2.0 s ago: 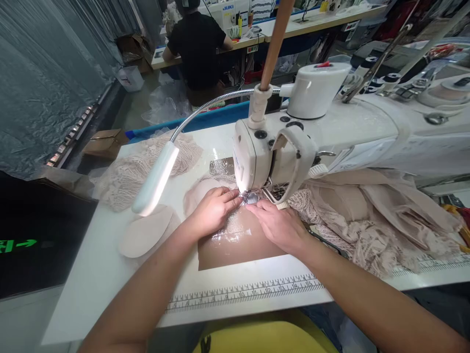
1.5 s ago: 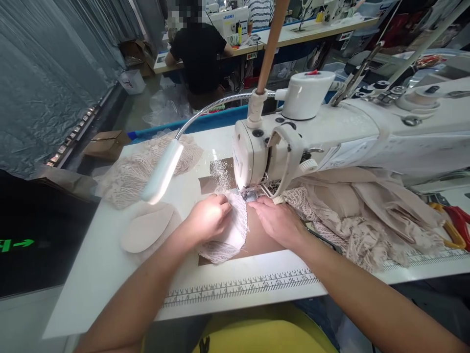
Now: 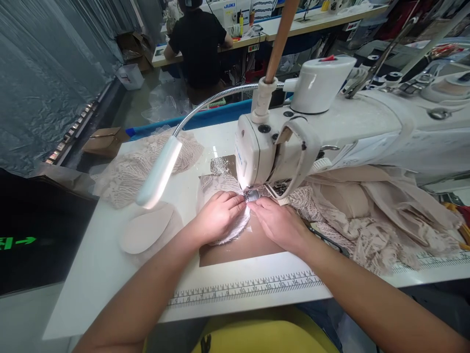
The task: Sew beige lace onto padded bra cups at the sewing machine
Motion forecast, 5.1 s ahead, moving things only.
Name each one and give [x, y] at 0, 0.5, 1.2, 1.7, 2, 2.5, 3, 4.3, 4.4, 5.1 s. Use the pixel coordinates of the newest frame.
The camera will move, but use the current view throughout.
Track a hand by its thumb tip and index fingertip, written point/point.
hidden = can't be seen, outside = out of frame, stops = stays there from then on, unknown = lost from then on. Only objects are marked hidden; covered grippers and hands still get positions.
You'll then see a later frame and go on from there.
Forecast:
beige padded bra cup with lace: [223, 212] [221, 206] [221, 203] [220, 202] [220, 202] [218, 202] [217, 199] [208, 191] [205, 190] [189, 189]
left hand: [241, 214]/[249, 205] [239, 211]/[246, 200] [240, 221]/[249, 212] [241, 221]/[247, 208] [243, 220]/[247, 205] [242, 219]/[243, 207] [243, 221]/[247, 213] [234, 202]/[238, 193] [230, 198]/[234, 190] [180, 197]/[168, 187]

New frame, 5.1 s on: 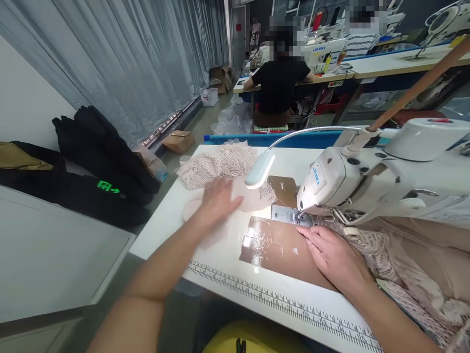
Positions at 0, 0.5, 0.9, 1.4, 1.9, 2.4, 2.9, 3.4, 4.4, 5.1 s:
beige padded bra cup with lace: [200, 213] [215, 274] [273, 255] [274, 253] [276, 255] [273, 252] [269, 244] [267, 240] [266, 237] [269, 228]
left hand: [241, 195]/[233, 185] [224, 256]/[222, 249] [281, 227]/[285, 225] [279, 213]/[287, 213] [295, 239]/[300, 227] [292, 236]/[299, 222] [293, 236]/[301, 232] [291, 232]/[298, 226] [293, 235]/[305, 228] [293, 231]/[302, 223]
right hand: [311, 240]/[297, 229] [312, 238]/[299, 228] [306, 253]/[305, 263] [303, 242]/[296, 233] [304, 240]/[298, 232] [306, 238]/[300, 230] [319, 239]/[302, 236] [316, 240]/[298, 231] [313, 235]/[298, 228] [314, 238]/[299, 232]

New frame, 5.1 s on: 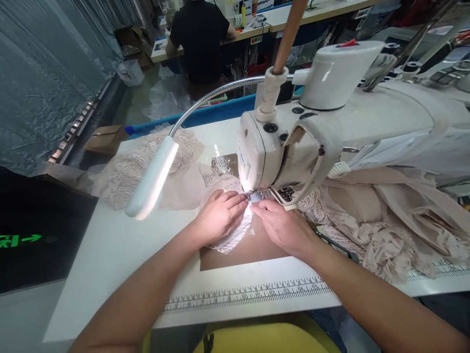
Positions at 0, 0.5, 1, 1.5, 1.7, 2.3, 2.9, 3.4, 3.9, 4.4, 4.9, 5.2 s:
beige padded bra cup with lace: [226, 215] [225, 208] [223, 205] [222, 205] [222, 204] [222, 202] [222, 202] [221, 201] [222, 201] [222, 200] [222, 195] [221, 194]
left hand: [244, 216]/[251, 203] [242, 220]/[244, 201] [237, 218]/[229, 228] [237, 217]/[244, 215] [243, 224]/[251, 212] [245, 221]/[249, 204] [241, 233]/[250, 224] [243, 235]/[251, 228] [244, 236]/[252, 228] [243, 220]/[249, 210] [242, 219]/[250, 209] [238, 217]/[250, 208]
right hand: [263, 214]/[251, 212] [263, 213]/[249, 207] [262, 220]/[247, 221] [263, 221]/[247, 218] [263, 222]/[248, 220] [262, 215]/[250, 207] [263, 232]/[249, 230] [266, 232]/[252, 231] [266, 230]/[250, 226] [264, 232]/[252, 228] [264, 222]/[252, 220] [263, 215]/[251, 209]

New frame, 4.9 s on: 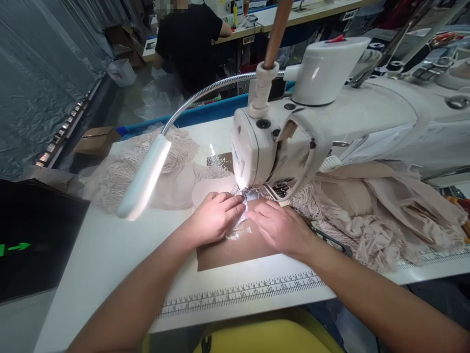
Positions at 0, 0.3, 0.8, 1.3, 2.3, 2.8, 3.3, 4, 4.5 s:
beige padded bra cup with lace: [217, 194] [217, 193] [217, 192] [216, 193] [216, 193] [216, 192] [215, 190] [211, 184] [223, 218]
left hand: [238, 217]/[246, 207] [235, 216]/[246, 206] [239, 217]/[245, 208] [238, 212]/[234, 218] [241, 221]/[246, 214] [240, 221]/[247, 209] [238, 215]/[245, 204] [236, 208]/[239, 195] [243, 251]/[233, 233]
right hand: [260, 219]/[248, 218] [259, 212]/[247, 207] [262, 220]/[248, 219] [262, 218]/[248, 218] [259, 223]/[247, 221] [260, 215]/[250, 214] [260, 213]/[248, 210] [260, 209]/[246, 204] [262, 209]/[249, 206]

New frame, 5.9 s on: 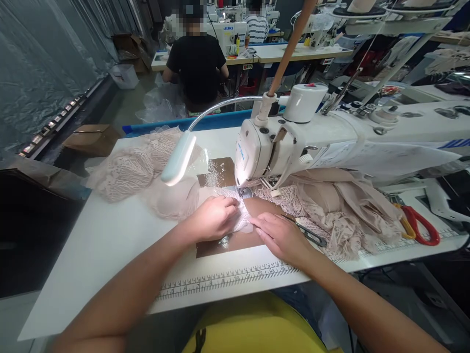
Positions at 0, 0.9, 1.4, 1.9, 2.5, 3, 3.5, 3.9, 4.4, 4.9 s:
beige padded bra cup with lace: [226, 212] [223, 207] [220, 200] [217, 195] [207, 179] [201, 181] [194, 183] [230, 235] [223, 236] [224, 248]
dark metal thread snips: [308, 233] [308, 233] [308, 233] [308, 233] [308, 233] [308, 233] [299, 225] [292, 219] [299, 234] [246, 210]
left hand: [235, 221]/[241, 214] [234, 217]/[242, 204] [231, 211]/[241, 205] [231, 208]/[240, 200] [222, 200]/[231, 191] unknown
right hand: [261, 229]/[249, 222] [261, 228]/[247, 224] [257, 224]/[245, 220] [256, 219]/[243, 214] [249, 211]/[241, 205] unknown

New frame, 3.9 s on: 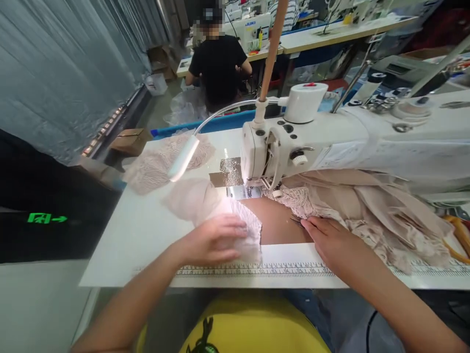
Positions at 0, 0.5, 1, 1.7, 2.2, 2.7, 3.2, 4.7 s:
beige padded bra cup with lace: [188, 200] [188, 200] [188, 200] [188, 200] [188, 200] [188, 200] [188, 200] [198, 219]
beige padded bra cup with lace: [231, 229] [227, 231] [225, 241] [227, 245] [227, 249] [237, 249] [238, 256] [251, 254]
dark metal thread snips: [303, 222] [302, 236] [247, 208] [237, 213] [236, 214] [250, 216] [247, 220] [245, 251]
left hand: [240, 253]/[253, 238] [226, 209]/[228, 199] [232, 214]/[237, 214] [235, 218]/[237, 223] [238, 223]/[225, 230] [215, 223]/[225, 212] [224, 244]/[230, 238] [209, 202]/[208, 197]
right hand: [319, 236]/[301, 224] [314, 244]/[301, 235] [247, 213]/[236, 204] [239, 213]/[233, 215] [237, 215]/[233, 218] [244, 222]/[247, 225] [237, 226]/[243, 230] [254, 247]/[252, 255]

